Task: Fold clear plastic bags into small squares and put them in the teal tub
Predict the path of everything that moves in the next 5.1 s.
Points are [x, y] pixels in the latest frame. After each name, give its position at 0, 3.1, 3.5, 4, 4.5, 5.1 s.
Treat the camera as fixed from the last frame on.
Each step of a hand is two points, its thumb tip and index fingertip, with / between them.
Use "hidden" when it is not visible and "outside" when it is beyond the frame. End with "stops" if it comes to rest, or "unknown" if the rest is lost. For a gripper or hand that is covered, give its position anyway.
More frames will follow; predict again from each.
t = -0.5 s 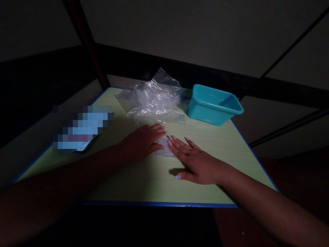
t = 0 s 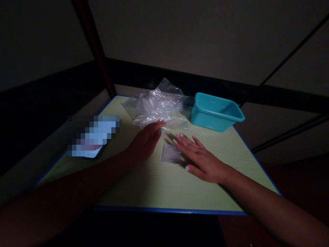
left hand: [162, 133]/[168, 126] [177, 173]/[187, 147] [141, 114]/[153, 119] [153, 131]/[161, 155] [188, 184]/[171, 180] [194, 171]/[182, 179]
right hand: [183, 170]/[174, 143] [155, 174]/[143, 151] [187, 109]/[180, 125] [171, 123]/[176, 141] [171, 122]/[176, 138] [171, 120]/[174, 139]

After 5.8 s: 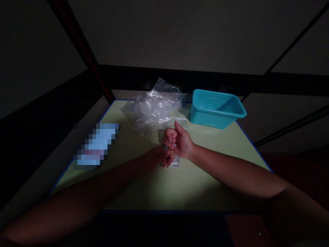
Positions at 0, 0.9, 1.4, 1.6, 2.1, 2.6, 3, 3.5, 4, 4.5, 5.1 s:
small folded clear plastic bag: [173, 160] [171, 156] [170, 157] [171, 158] [171, 156] [175, 144] [176, 140] [172, 141] [170, 143] [172, 149] [171, 148]
left hand: [166, 148]/[166, 165] [134, 120]/[154, 140] [138, 122]/[157, 142] [140, 122]/[158, 143] [150, 126]/[158, 137] [155, 129]/[157, 134] [162, 133]/[165, 146] [169, 139]/[172, 143] [171, 143]/[171, 138] [173, 148]/[175, 144] [167, 138]/[171, 141]
right hand: [174, 119]/[174, 140] [164, 157]/[170, 148] [164, 158]/[167, 144] [164, 158]/[169, 149] [168, 152]/[172, 149] [172, 139]/[180, 137] [173, 134]/[182, 134] [169, 135]/[178, 137] [167, 137]/[174, 140] [169, 138]/[172, 133] [172, 137]/[173, 137]

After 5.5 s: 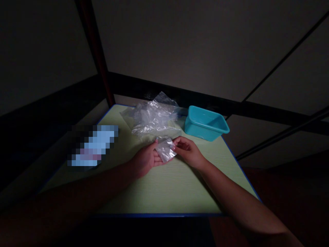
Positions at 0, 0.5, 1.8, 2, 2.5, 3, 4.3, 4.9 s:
small folded clear plastic bag: [166, 150] [166, 151] [169, 155] stops
left hand: [158, 139]/[167, 144] [159, 142]/[167, 146] [165, 152]/[169, 149] [163, 148]/[169, 149] [165, 150]/[169, 151] [159, 144]/[168, 147] [166, 151]/[169, 148] [168, 149]/[170, 150]
right hand: [171, 148]/[174, 147] [176, 143]/[172, 143] [171, 155]/[174, 151] [171, 155]/[173, 152] [170, 155]/[173, 152] [169, 154]/[172, 148] [169, 152]/[168, 143] [169, 148]/[172, 149]

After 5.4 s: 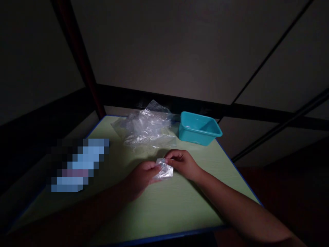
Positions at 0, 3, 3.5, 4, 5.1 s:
small folded clear plastic bag: [164, 169] [191, 130] [191, 129] [187, 130] hidden
right hand: [163, 161]/[165, 163] [192, 130]/[191, 127] [194, 132]/[193, 129] [194, 134]/[193, 131] [139, 134]/[127, 124]

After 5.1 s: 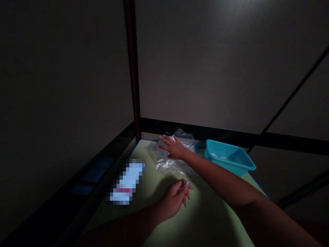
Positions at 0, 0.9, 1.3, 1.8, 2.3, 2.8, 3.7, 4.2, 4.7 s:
large clear plastic bag: [167, 149] [183, 135] [206, 176] [195, 209] [188, 210] [185, 196] [188, 191] [186, 194] [190, 216]
left hand: [188, 181]/[192, 191] [182, 172]/[184, 175] [181, 174]/[183, 171] [195, 201]/[195, 195] [192, 186]/[187, 193] [179, 171]/[178, 174] [179, 169]/[180, 177] [184, 176]/[180, 176] [187, 179]/[185, 187]
right hand: [168, 158]/[159, 148] [202, 116]/[202, 123] [225, 152]/[225, 161] [200, 171]/[202, 179] [196, 182]/[199, 188] [195, 185]/[192, 185] [201, 175]/[200, 179] [201, 180]/[198, 179] [219, 209]/[209, 208]

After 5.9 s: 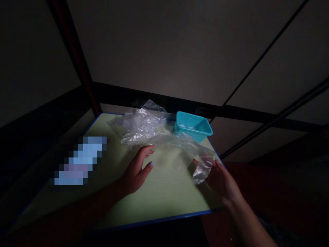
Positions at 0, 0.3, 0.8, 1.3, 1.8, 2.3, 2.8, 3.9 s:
large clear plastic bag: [180, 152] [172, 165] [159, 183] [154, 186] [153, 182] [152, 176] [154, 181] [156, 177]
left hand: [153, 162]/[155, 148] [143, 146]/[149, 144] [158, 207]/[168, 188] [144, 160]/[161, 174] [166, 218]/[177, 190] [167, 219]/[178, 190] [167, 196]/[170, 181] [164, 200]/[171, 175]
right hand: [217, 160]/[204, 155] [207, 167]/[196, 169] [185, 188]/[181, 172] [174, 198]/[168, 176] [178, 187]/[169, 173] [166, 161]/[162, 150] [169, 178]/[160, 160] [168, 168]/[163, 160]

